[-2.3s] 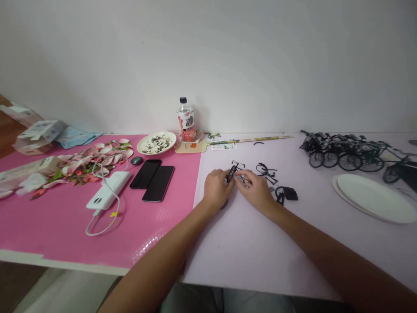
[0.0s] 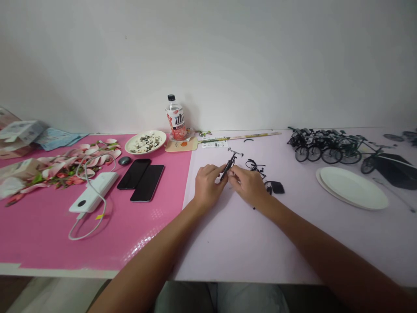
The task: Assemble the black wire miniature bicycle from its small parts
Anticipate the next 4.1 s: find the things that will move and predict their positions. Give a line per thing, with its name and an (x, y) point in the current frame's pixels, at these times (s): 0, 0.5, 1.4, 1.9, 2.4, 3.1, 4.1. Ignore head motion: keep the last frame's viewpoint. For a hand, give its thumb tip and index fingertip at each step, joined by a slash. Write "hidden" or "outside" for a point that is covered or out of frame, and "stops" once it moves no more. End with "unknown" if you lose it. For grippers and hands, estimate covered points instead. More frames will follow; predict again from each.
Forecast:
black miniature bicycle frame with front wheel: (230, 163) (230, 164) (228, 163) (228, 171) (228, 172) (229, 173) (231, 183)
left hand: (226, 173)/(227, 167) (227, 173)/(227, 168) (227, 172)/(228, 164) (229, 173)/(231, 165) (231, 176)/(233, 167) (232, 175)/(229, 184) (228, 174)/(226, 182)
right hand: (231, 174)/(231, 179) (230, 175)/(230, 177) (234, 170)/(230, 171) (235, 169)/(232, 172) (235, 169)/(232, 171) (234, 170)/(231, 169) (232, 171)/(229, 173)

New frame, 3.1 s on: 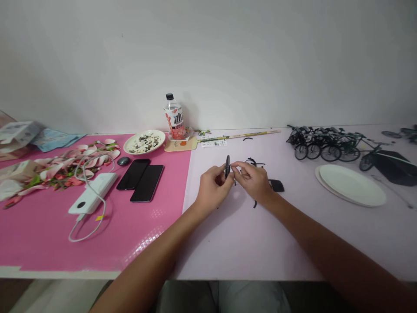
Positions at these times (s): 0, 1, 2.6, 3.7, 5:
black miniature bicycle frame with front wheel: (229, 172) (231, 182) (230, 180) (224, 184) (229, 185)

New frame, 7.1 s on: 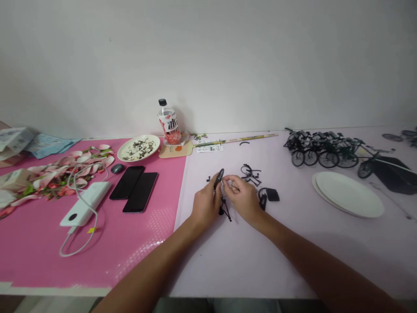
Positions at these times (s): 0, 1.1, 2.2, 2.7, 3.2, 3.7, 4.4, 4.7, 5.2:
black miniature bicycle frame with front wheel: (222, 196) (222, 196) (221, 196) (214, 186) (205, 183) (210, 180) (215, 176) (219, 176) (222, 177)
left hand: (220, 185)/(220, 173) (220, 186)/(219, 173) (220, 186)/(219, 173) (210, 173)/(214, 173) (197, 167)/(202, 169) (203, 168)/(207, 168) (212, 175)/(214, 175) (219, 177)/(220, 178) (226, 184)/(221, 178)
right hand: (225, 182)/(223, 184) (226, 182)/(223, 182) (224, 182)/(223, 186) (226, 180)/(226, 181) (213, 196)/(225, 208) (218, 184)/(222, 192) (228, 177)/(231, 186) (232, 174)/(235, 183) (233, 173)/(240, 183)

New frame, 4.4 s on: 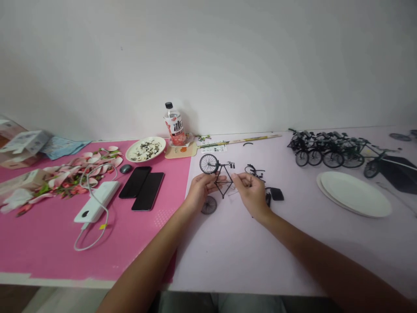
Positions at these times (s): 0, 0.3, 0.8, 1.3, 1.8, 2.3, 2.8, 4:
black miniature bicycle frame with front wheel: (220, 175) (224, 175) (226, 176) (225, 177) (211, 168) (200, 163) (197, 166) (195, 170)
small black wire bicycle part: (249, 178) (249, 178) (249, 178) (249, 178) (249, 178) (249, 178) (247, 179) (223, 183)
left hand: (217, 174)/(219, 175) (224, 176)/(224, 177) (230, 183)/(225, 178) (228, 184)/(227, 178) (215, 176)/(217, 170) (200, 168)/(203, 167) (199, 171)/(202, 168) (220, 175)/(221, 181)
right hand: (233, 175)/(236, 185) (236, 173)/(239, 182) (237, 172)/(244, 182) (230, 179)/(232, 187) (256, 171)/(259, 173) (256, 177)/(259, 179) (255, 173)/(257, 174) (230, 181)/(226, 183)

